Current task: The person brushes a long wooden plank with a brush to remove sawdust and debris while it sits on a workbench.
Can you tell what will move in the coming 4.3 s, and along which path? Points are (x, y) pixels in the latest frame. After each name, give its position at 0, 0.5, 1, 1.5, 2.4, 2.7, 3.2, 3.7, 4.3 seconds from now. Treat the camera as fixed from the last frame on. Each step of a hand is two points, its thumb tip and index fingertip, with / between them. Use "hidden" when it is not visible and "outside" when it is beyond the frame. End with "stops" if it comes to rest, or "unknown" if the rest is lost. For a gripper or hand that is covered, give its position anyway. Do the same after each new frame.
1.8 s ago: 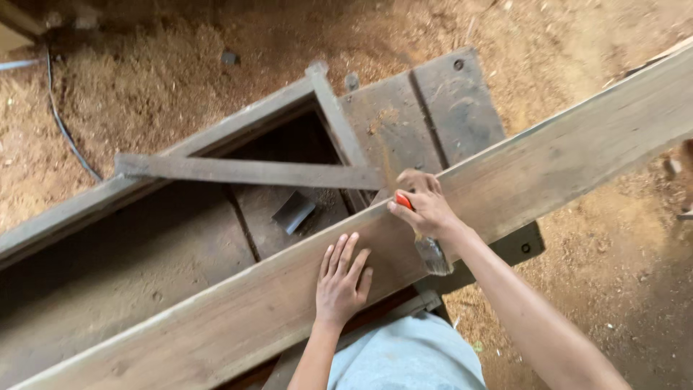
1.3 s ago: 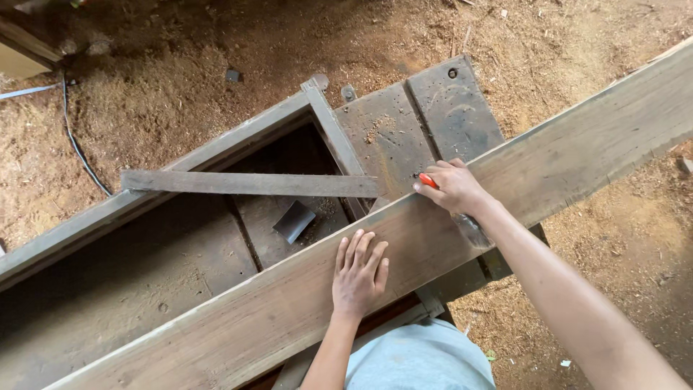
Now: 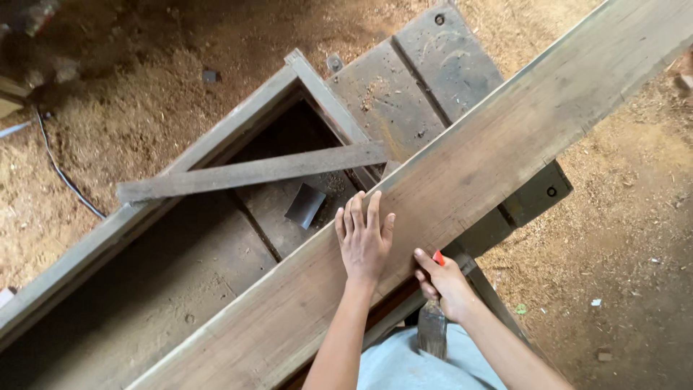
long wooden plank: (368, 245) (363, 252) (358, 250) (367, 249) (346, 272) (357, 263) (356, 261) (349, 271) (359, 277)
paintbrush with orange handle: (433, 312) (434, 324) (430, 325) (437, 311) (416, 334) (415, 342) (417, 329) (444, 339) (407, 235)
left hand: (393, 214)/(375, 191) (379, 223)/(363, 200) (374, 231)/(355, 206) (396, 232)/(375, 203) (394, 272)/(383, 243) (384, 277)/(372, 247) (382, 269)/(372, 238) (370, 277)/(362, 243) (345, 272)/(345, 267)
right hand: (419, 254)/(422, 268) (412, 259)/(419, 277) (411, 262)/(427, 281) (436, 245)/(446, 264) (418, 271)/(423, 287) (408, 274)/(417, 291) (418, 265)/(426, 281) (422, 277)/(418, 285) (404, 241)/(399, 239)

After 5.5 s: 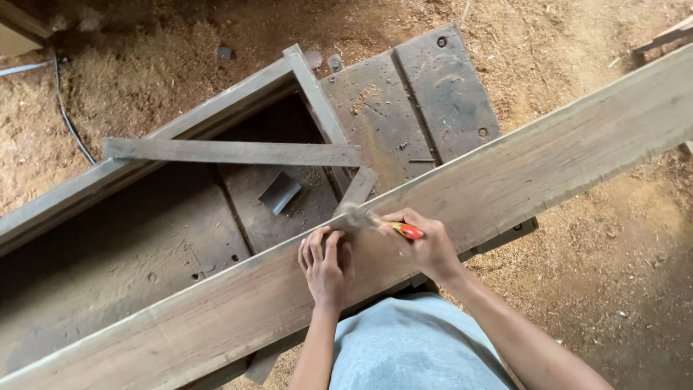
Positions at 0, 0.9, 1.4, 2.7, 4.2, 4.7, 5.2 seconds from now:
paintbrush with orange handle: (379, 222) (382, 219) (396, 216) (372, 234) (380, 283) (429, 292) (470, 278)
left hand: (346, 243)/(340, 230) (359, 238)/(351, 224) (360, 234)/(356, 225) (333, 247)/(331, 238) (350, 252)/(346, 240) (375, 253)/(373, 238) (387, 252)/(387, 237)
right hand: (397, 222)/(396, 217) (381, 223)/(386, 220) (394, 220)/(402, 224) (366, 238)/(370, 233) (392, 285)/(389, 284) (433, 303)/(431, 299) (463, 294)/(459, 291)

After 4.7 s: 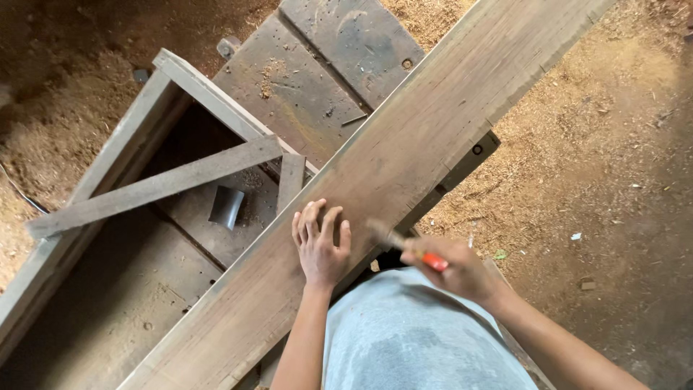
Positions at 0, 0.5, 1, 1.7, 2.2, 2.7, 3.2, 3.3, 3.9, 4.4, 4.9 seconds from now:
paintbrush with orange handle: (404, 245) (445, 215) (446, 210) (464, 202) (422, 233) (443, 191) (403, 171) (384, 175) (441, 120) (418, 128) (440, 108)
left hand: (345, 225)/(337, 211) (356, 219)/(350, 204) (357, 212)/(352, 200) (355, 213)/(350, 200) (356, 210)/(352, 196) (358, 209)/(354, 197) (360, 205)/(354, 191) (359, 201)/(354, 188) (361, 183)/(358, 177) (394, 177)/(392, 160) (396, 166)/(395, 151)
right hand: (410, 255)/(410, 251) (442, 234)/(439, 232) (445, 218)/(445, 213) (452, 223)/(450, 218) (438, 238)/(433, 233) (437, 190)/(438, 197) (404, 172)/(403, 175) (401, 171)/(396, 176) (433, 131)/(437, 132) (431, 122)/(432, 123) (454, 100)/(450, 106)

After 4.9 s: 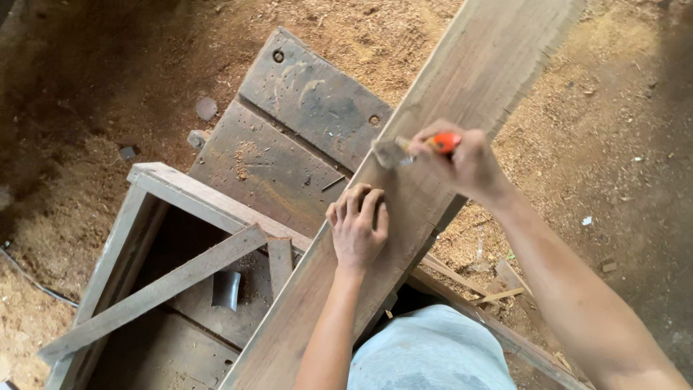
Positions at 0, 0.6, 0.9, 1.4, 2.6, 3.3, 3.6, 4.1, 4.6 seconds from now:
paintbrush with orange handle: (412, 147) (432, 117) (478, 98) (443, 171) (434, 217) (461, 212) (460, 223) (417, 304) (449, 257)
left hand: (382, 206)/(378, 192) (391, 196)/(387, 180) (394, 195)/(389, 179) (394, 211)/(391, 188) (396, 234)/(394, 215) (378, 245)/(381, 226) (379, 244)/(382, 227) (363, 242)/(366, 229) (359, 247)/(364, 233)
right hand: (423, 138)/(422, 142) (432, 126)/(431, 127) (466, 108)/(466, 109) (462, 161)/(456, 165) (435, 214)/(433, 204) (447, 232)/(442, 234) (451, 243)/(450, 253) (429, 299)/(430, 299) (439, 287)/(433, 287)

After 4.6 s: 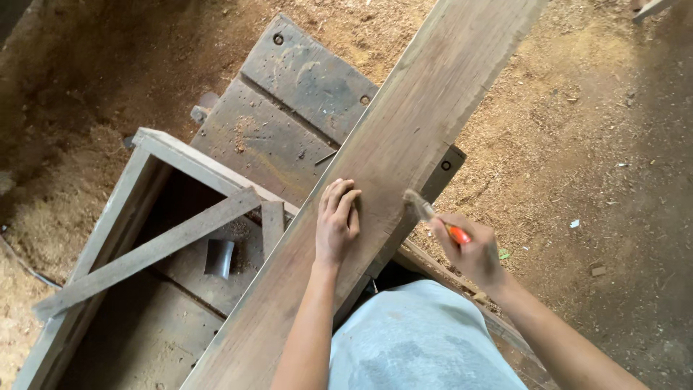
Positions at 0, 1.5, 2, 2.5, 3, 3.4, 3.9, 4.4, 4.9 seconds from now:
paintbrush with orange handle: (434, 218) (421, 190) (409, 190) (399, 197) (426, 136) (427, 133) (450, 119) (429, 123) (414, 121)
left hand: (351, 207)/(356, 193) (347, 209)/(347, 197) (361, 212)/(350, 182) (361, 208)/(349, 180) (361, 201)/(351, 176) (363, 199)/(352, 178) (363, 199)/(353, 178) (364, 201)/(354, 180) (382, 165)/(377, 143)
right hand: (424, 244)/(419, 247) (407, 213)/(406, 213) (415, 187)/(418, 192) (411, 187)/(411, 190) (417, 149)/(414, 139) (430, 149)/(424, 145) (448, 121)/(444, 131) (439, 108)/(439, 121) (422, 122)/(428, 125)

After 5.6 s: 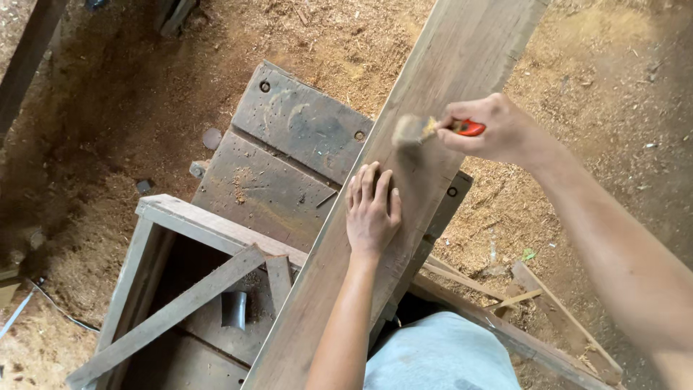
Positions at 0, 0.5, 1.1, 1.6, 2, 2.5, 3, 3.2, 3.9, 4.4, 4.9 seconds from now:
paintbrush with orange handle: (433, 129) (488, 163) (444, 143) (441, 165) (422, 162) (396, 141) (443, 161) (451, 187) (401, 159) (434, 177) (394, 155)
left hand: (394, 192)/(386, 170) (393, 190)/(385, 169) (390, 190)/(382, 170) (391, 190)/(382, 170) (386, 189)/(378, 177) (379, 200)/(380, 190) (382, 205)/(379, 192) (382, 204)/(380, 191) (381, 203)/(379, 191) (379, 200)/(375, 192) (376, 200)/(374, 192)
right hand: (444, 133)/(446, 135) (470, 165)/(472, 159) (446, 158)/(455, 160) (424, 160)/(437, 166) (419, 169)/(433, 170) (410, 157)/(414, 161) (434, 173)/(446, 173) (446, 190)/(460, 188) (409, 175)/(417, 173) (418, 183)/(431, 179) (400, 163)/(401, 157)

